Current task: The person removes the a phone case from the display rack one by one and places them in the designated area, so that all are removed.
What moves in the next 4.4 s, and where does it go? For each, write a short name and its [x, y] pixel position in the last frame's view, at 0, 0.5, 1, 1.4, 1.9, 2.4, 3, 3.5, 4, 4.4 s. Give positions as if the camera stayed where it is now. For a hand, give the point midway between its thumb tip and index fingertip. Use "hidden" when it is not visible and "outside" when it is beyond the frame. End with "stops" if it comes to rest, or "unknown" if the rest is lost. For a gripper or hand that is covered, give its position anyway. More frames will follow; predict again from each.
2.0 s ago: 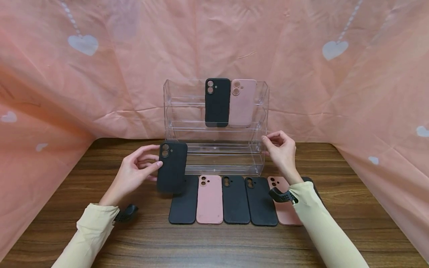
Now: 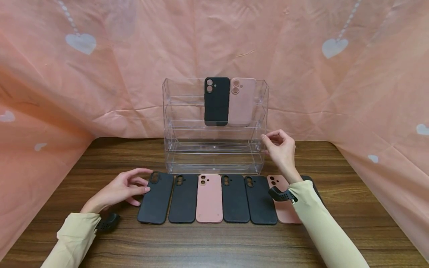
left hand: [155, 180] [157, 182] [158, 184] [157, 181] [167, 162] [180, 148] [191, 127] [202, 115] [206, 106] [208, 104]

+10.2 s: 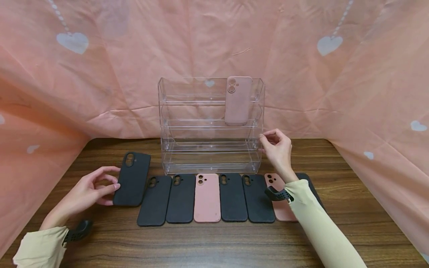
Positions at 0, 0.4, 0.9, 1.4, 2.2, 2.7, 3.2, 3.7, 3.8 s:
black phone case: [132, 179] [129, 189] [129, 198] [129, 201] [130, 207] stops
left hand: [124, 178] [121, 186] [121, 195] [122, 199] [125, 188] [157, 172] [184, 151] [205, 129] [207, 126]

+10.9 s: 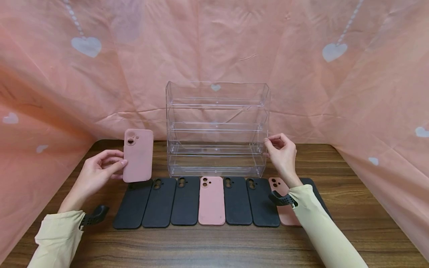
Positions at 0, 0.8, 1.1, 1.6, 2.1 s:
pink phone case: [138, 156] [123, 177] [113, 185] [105, 197] [105, 202]
left hand: [131, 159] [114, 179] [104, 186] [97, 197] [98, 202]

